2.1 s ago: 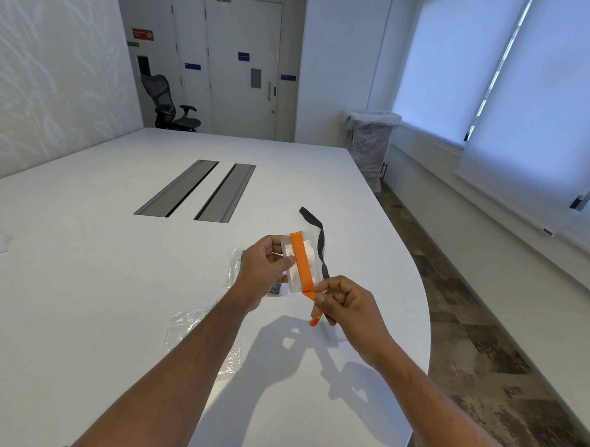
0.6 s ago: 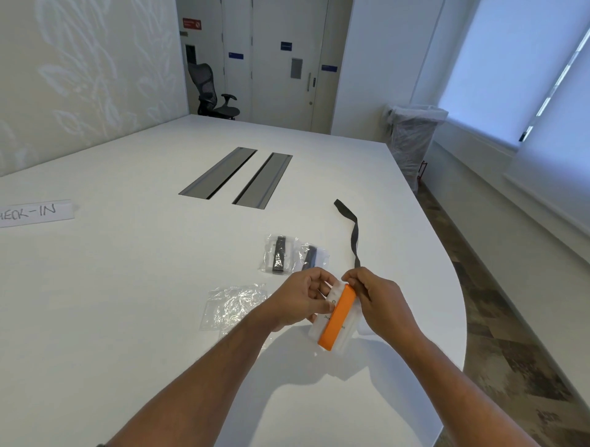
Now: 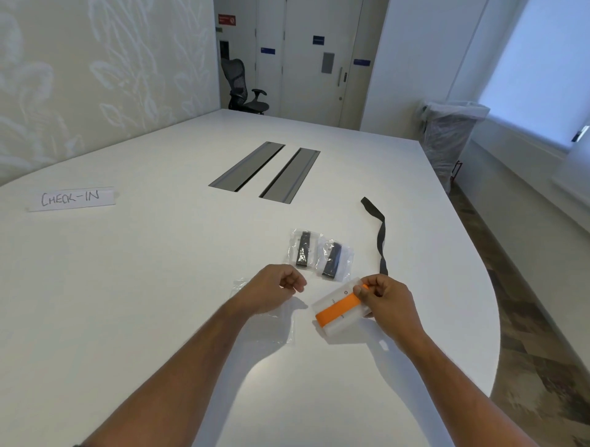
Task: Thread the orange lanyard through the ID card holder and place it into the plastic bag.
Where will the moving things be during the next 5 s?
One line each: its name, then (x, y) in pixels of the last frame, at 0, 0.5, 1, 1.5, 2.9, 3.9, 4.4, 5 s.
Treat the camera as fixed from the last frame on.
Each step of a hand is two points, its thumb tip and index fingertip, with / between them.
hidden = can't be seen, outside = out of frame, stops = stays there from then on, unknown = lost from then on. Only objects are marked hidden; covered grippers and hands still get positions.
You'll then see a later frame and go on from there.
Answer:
ID card holder with orange lanyard: (340, 309) (339, 304) (342, 304) (379, 252) (360, 304) (345, 313) (354, 313) (373, 262)
clear plastic bag: (270, 318) (285, 313) (286, 315) (313, 284) (347, 311) (341, 317) (351, 318) (368, 266)
left hand: (288, 292)/(302, 287) (289, 309)/(292, 286) (272, 289)/(270, 265) (305, 271)/(305, 263) (354, 283)/(353, 284) (339, 275)/(348, 284) (342, 278)/(346, 290) (346, 279)/(340, 273)
right hand: (357, 285)/(359, 285) (356, 283)/(357, 282) (358, 281)/(360, 281) (397, 242)/(395, 241) (362, 271)/(355, 263) (364, 296)/(355, 290) (372, 298)/(371, 289) (404, 287)/(403, 277)

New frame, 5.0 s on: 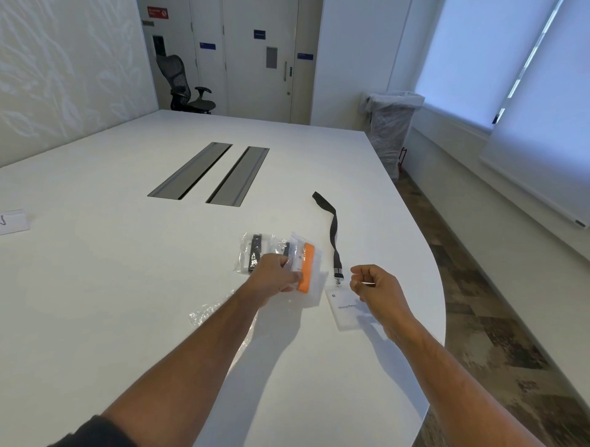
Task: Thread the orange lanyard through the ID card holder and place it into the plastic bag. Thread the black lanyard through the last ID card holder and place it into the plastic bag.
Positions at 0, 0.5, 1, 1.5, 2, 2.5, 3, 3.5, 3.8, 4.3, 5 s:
ID card holder with orange lanyard: (305, 268) (315, 255) (308, 261) stops
ID card holder with black lanyard: (346, 307) (346, 307) (347, 305) (345, 301) (351, 288) (358, 274) (344, 244) (347, 258) (349, 273) (353, 279) (329, 232)
clear plastic bag: (305, 271) (313, 259) (308, 258) stops
left hand: (299, 279)/(293, 274) (302, 263)/(294, 262) (335, 288)/(329, 280) (337, 288)/(335, 274) (338, 287)/(339, 280) (345, 270)/(346, 262) (331, 245)/(330, 240) (336, 255)/(335, 249) (337, 268)/(341, 259) (339, 274)/(347, 263) (317, 235)/(316, 227)
right hand: (355, 279)/(353, 270) (356, 310)/(360, 286) (349, 323)/(349, 278) (346, 324)/(349, 291) (370, 271)/(362, 277) (356, 281)/(341, 262) (350, 284)/(346, 258) (357, 259)/(350, 242) (369, 231)/(355, 225) (376, 241)/(353, 239) (344, 284)/(335, 268)

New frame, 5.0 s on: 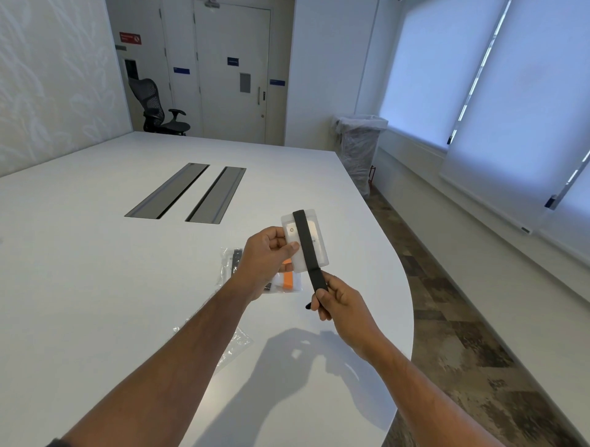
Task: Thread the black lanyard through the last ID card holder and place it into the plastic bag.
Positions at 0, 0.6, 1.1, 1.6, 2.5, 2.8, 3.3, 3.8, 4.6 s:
ID card holder with black lanyard: (305, 241) (305, 259) (309, 285) (291, 309) (278, 307) (275, 301) (278, 279) (282, 291) (269, 318)
clear plastic bag: (212, 341) (212, 341) (212, 341) (212, 341) (220, 338) (225, 342) (258, 344) (252, 337) (269, 327)
left hand: (295, 244)/(294, 238) (297, 264)/(297, 258) (301, 286)/(304, 278) (281, 305)/(286, 298) (203, 322)/(195, 314) (211, 323)/(213, 322) (257, 317)/(250, 313) (264, 310)/(254, 300) (277, 293)/(275, 283)
right hand: (321, 288)/(313, 274) (308, 289)/(305, 277) (313, 270)/(310, 274) (295, 282)/(294, 282) (296, 285)/(293, 287) (296, 280)/(293, 283) (300, 265)/(297, 267) (296, 272)/(291, 274) (278, 283)/(280, 283)

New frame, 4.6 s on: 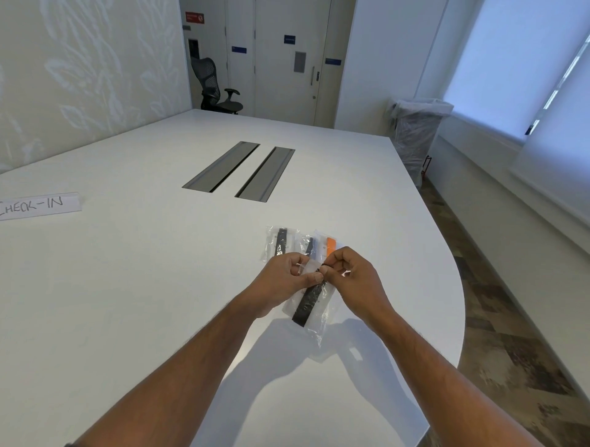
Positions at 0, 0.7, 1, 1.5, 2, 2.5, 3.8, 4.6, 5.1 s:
ID card holder with orange lanyard: (331, 248) (331, 248) (331, 248) (331, 248) (331, 248) hidden (316, 263) (243, 300) (147, 303)
ID card holder with black lanyard: (311, 299) (309, 307) (311, 314) (318, 310) (326, 294) (329, 250) (321, 261) (262, 267) (173, 263)
clear plastic bag: (332, 247) (332, 247) (332, 247) (332, 247) (332, 247) hidden (319, 269) (251, 300) (157, 301)
clear plastic bag: (311, 307) (309, 310) (311, 317) (319, 312) (326, 295) (331, 249) (320, 260) (258, 269) (163, 268)
bagged badge with black lanyard: (280, 243) (280, 243) (280, 243) (280, 243) (280, 243) (284, 238) (290, 250) (221, 262) (116, 272)
bagged badge with blue lanyard: (309, 248) (309, 248) (309, 248) (309, 248) (309, 248) (309, 248) (297, 266) (222, 292) (108, 306)
left hand: (321, 275)/(319, 265) (303, 268)/(310, 274) (301, 276)/(295, 289) (311, 282)/(307, 281) (316, 269)/(311, 265) (299, 239)/(280, 232) (306, 264)/(286, 253) (242, 274)/(230, 268) (148, 276)/(134, 275)
right hand: (323, 265)/(325, 266) (336, 285)/(329, 276) (339, 291)/(335, 282) (347, 289)/(345, 281) (332, 299)/(336, 295) (334, 257)/(343, 258) (323, 265)/(346, 269) (263, 270)/(273, 273) (174, 264)/(186, 264)

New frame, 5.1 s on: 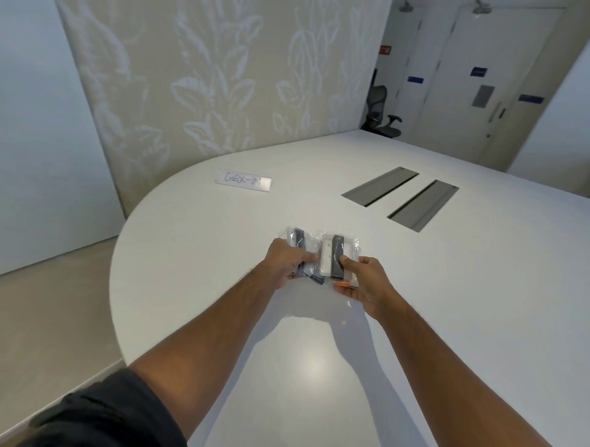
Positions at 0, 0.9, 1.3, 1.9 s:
ID card holder with orange lanyard: (342, 281) (240, 215) (237, 206) (233, 207)
ID card holder with black lanyard: (336, 257) (242, 200) (239, 194) (236, 197)
clear plastic bag: (343, 283) (240, 216) (236, 207) (232, 208)
clear plastic bag: (338, 258) (243, 201) (241, 195) (237, 198)
bagged badge with black lanyard: (300, 247) (212, 193) stops
bagged badge with blue lanyard: (313, 271) (212, 203) (211, 196) (210, 198)
left hand: (320, 260)/(308, 254) (220, 202)/(219, 198) (220, 196)/(215, 194) (219, 197)/(207, 196)
right hand: (339, 258)/(345, 262) (243, 198)/(256, 202) (238, 199)/(252, 196) (238, 202)/(245, 202)

